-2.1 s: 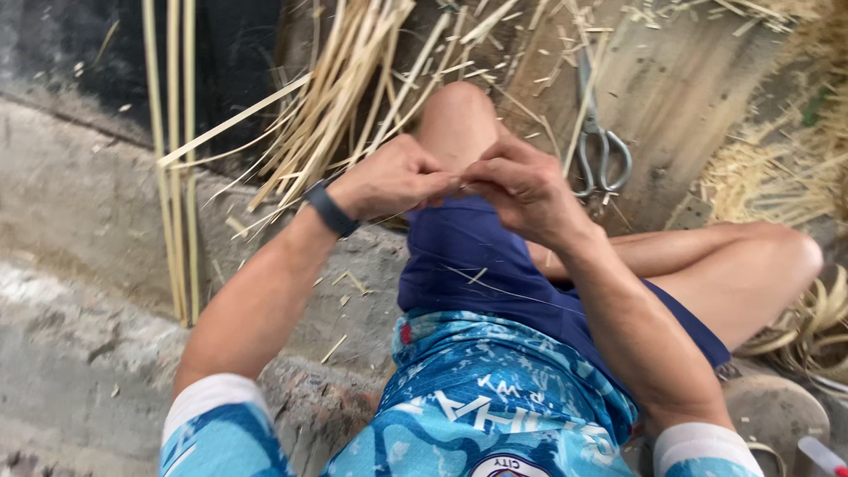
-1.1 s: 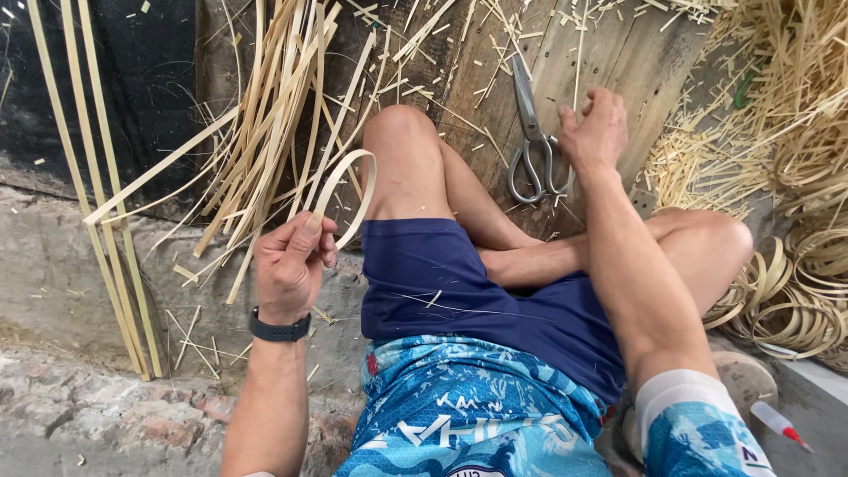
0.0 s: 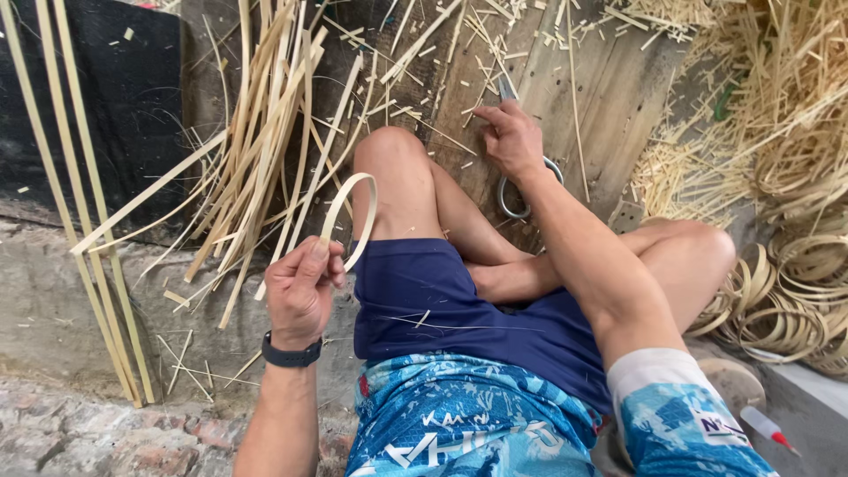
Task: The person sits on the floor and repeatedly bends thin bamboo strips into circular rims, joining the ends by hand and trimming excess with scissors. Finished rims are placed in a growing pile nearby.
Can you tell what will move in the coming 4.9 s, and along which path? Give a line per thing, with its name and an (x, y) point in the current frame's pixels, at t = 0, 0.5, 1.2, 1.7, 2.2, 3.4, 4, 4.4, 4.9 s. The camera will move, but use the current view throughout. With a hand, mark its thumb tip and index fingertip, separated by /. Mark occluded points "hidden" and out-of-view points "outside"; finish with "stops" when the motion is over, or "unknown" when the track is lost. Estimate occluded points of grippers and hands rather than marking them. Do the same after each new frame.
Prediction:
bamboo rim strip: (348, 223) (390, 183) (443, 205) (455, 217) (532, 255) (493, 208) (441, 188) (422, 236) (454, 259)
short thin bamboo sliver: (477, 109) (438, 152) (438, 222) (436, 210) (445, 326) hidden hidden hidden hidden
left hand: (319, 247)/(338, 250) (376, 219)/(394, 220) (426, 237)/(438, 240) (451, 247)/(457, 238) (487, 278)/(495, 288) (434, 225)/(444, 219) (391, 157)/(400, 147) (431, 184)/(423, 175) (433, 208)/(429, 201)
right hand: (488, 128)/(480, 117) (460, 163)/(459, 160) (456, 228)/(462, 225) (488, 233)/(495, 215) (526, 240)/(516, 242) (454, 205)/(442, 198) (453, 268)/(450, 250) (466, 210)/(458, 203) (453, 202)/(458, 203)

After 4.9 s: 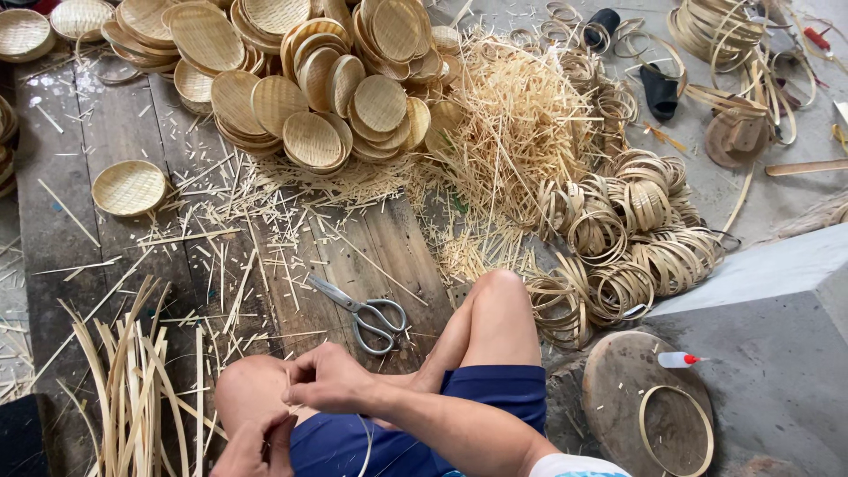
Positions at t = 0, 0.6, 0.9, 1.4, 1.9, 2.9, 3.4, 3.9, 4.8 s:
bamboo rim strip: (331, 437) (267, 425) (271, 424) (284, 433) (297, 449) (266, 396) (269, 400) (264, 430) (231, 391)
metal scissors: (358, 309) (358, 309) (358, 309) (358, 309) (358, 309) (358, 309) (358, 309) (345, 312) (338, 399)
left hand: (290, 418)/(284, 417) (282, 411)/(294, 407) (286, 406)/(297, 402) (277, 410)/(296, 404) (270, 432)/(296, 425) (252, 435)/(240, 428) (253, 431)/(247, 425) (241, 441)/(235, 445) (230, 421)/(226, 409)
right hand: (289, 397)/(296, 396) (294, 412)/(289, 412) (295, 396)/(301, 394) (294, 406)/(302, 399) (300, 425)/(299, 419) (262, 419)/(268, 432) (273, 439)/(292, 446) (363, 329)/(373, 306) (357, 424)/(356, 393)

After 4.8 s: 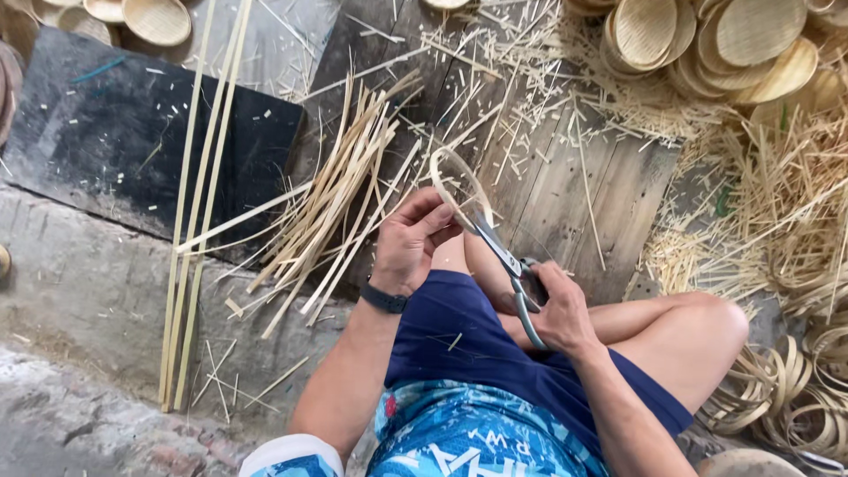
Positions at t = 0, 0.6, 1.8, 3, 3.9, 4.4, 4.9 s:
bamboo rim strip: (460, 189) (457, 210) (491, 291) (480, 263) (475, 251) (479, 280) (516, 266)
metal scissors: (513, 268) (531, 263) (528, 210) stops
left hand: (443, 211)/(446, 198) (444, 217)/(449, 205) (459, 186)/(461, 242) (469, 207)/(461, 230) (444, 198)/(444, 226) (482, 228)/(469, 251) (517, 243)/(520, 268)
right hand: (509, 298)/(529, 277) (515, 280)/(539, 277) (474, 241)/(476, 231) (510, 214)/(509, 239) (527, 214)/(504, 236) (504, 226)/(506, 250) (552, 231)/(531, 247)

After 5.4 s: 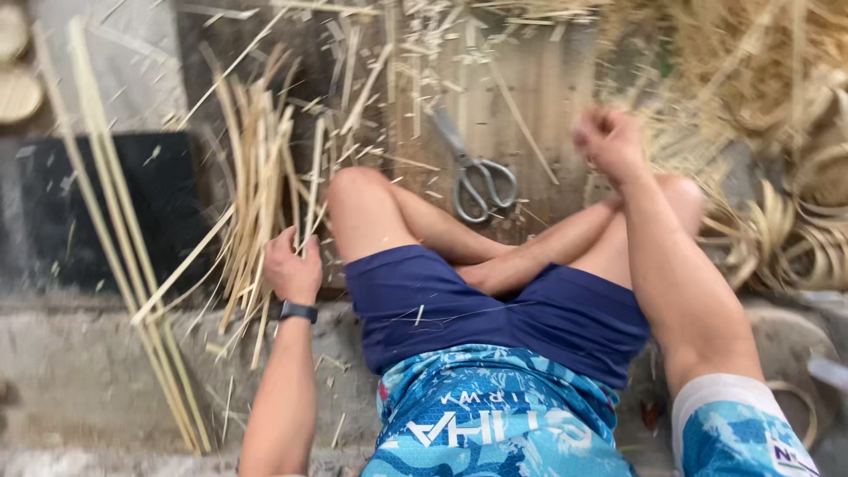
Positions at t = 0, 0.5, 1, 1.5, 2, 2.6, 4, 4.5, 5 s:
long thin bamboo sliver: (523, 119) (523, 119) (511, 106) (476, 199) (465, 174) (397, 202) (456, 237) (495, 159) (440, 196)
flat bamboo strip: hidden hidden (249, 192) (233, 216) (389, 221) (344, 265) (214, 238) stops
bamboo rim strip: hidden hidden hidden hidden hidden hidden (259, 217) (397, 222) (344, 281)
left hand: (317, 236)/(296, 226) (261, 257)/(228, 247) (260, 263)/(255, 261) (233, 282)/(233, 280) (305, 319)/(298, 309) (235, 290)/(236, 271) (256, 283)/(254, 284) (307, 323)/(305, 317) (210, 323)/(220, 307)
right hand: (575, 127)/(585, 128) (523, 173)/(548, 169) (522, 157)/(515, 151) (479, 192)/(483, 190) (453, 154)/(451, 142) (408, 187)/(397, 196) (442, 195)/(437, 200) (466, 148)/(465, 138) (431, 174)/(413, 192)

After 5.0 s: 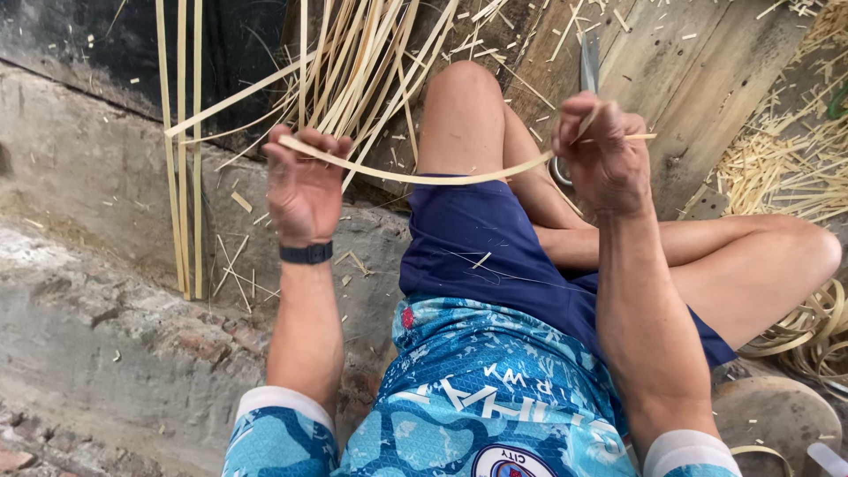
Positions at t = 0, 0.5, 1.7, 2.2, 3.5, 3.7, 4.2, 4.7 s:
long thin bamboo sliver: (629, 136) hidden (586, 109) (565, 134) hidden hidden hidden hidden
bamboo rim strip: (444, 179) (465, 189) (443, 167) (463, 173) (489, 130) (491, 130) (499, 140) (505, 95)
left hand: (277, 152)/(291, 139) (440, 170)/(429, 184) (465, 154)/(455, 170) (462, 170)/(458, 179) (466, 157)/(479, 158) (466, 161)/(479, 161) (474, 163)/(482, 171) (511, 145)/(509, 149)
right hand: (611, 107)/(569, 118) (490, 161)/(520, 184) (491, 182)/(460, 170) (477, 175)/(473, 162) (499, 164)/(506, 168) (497, 169)/(503, 172) (500, 138)/(494, 131) (531, 138)/(529, 137)

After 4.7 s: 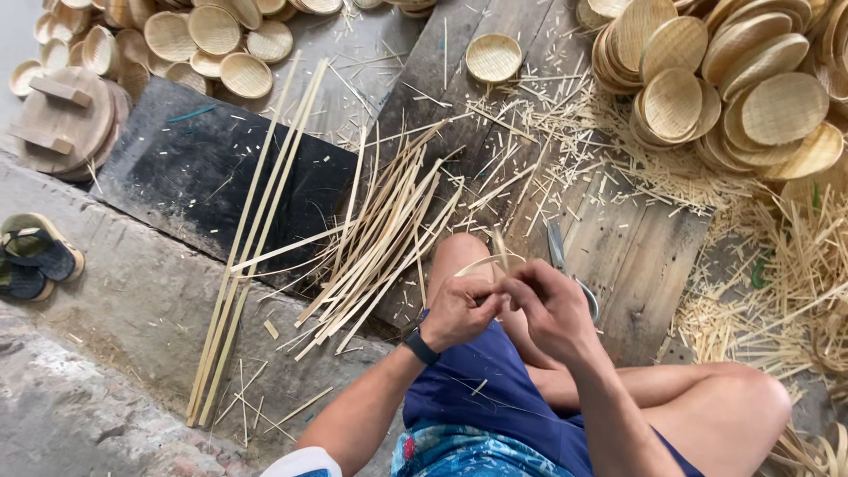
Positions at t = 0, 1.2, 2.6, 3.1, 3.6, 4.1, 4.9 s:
long thin bamboo sliver: hidden hidden hidden (468, 300) (454, 396) (448, 371) (473, 301)
bamboo rim strip: (493, 262) (501, 264) (472, 285) (453, 306) (448, 336) (452, 333) (469, 345)
left hand: (501, 296)/(501, 299) (480, 284)/(490, 297) (470, 318)/(484, 308) (435, 308)/(430, 296) (428, 317)/(433, 315) (462, 324)/(463, 317) (471, 311)/(471, 320)
right hand: (513, 288)/(512, 288) (513, 315)/(510, 314) (485, 333)/(483, 310) (427, 298)/(417, 298) (433, 328)/(437, 318) (487, 309)/(491, 307) (488, 310)/(490, 302)

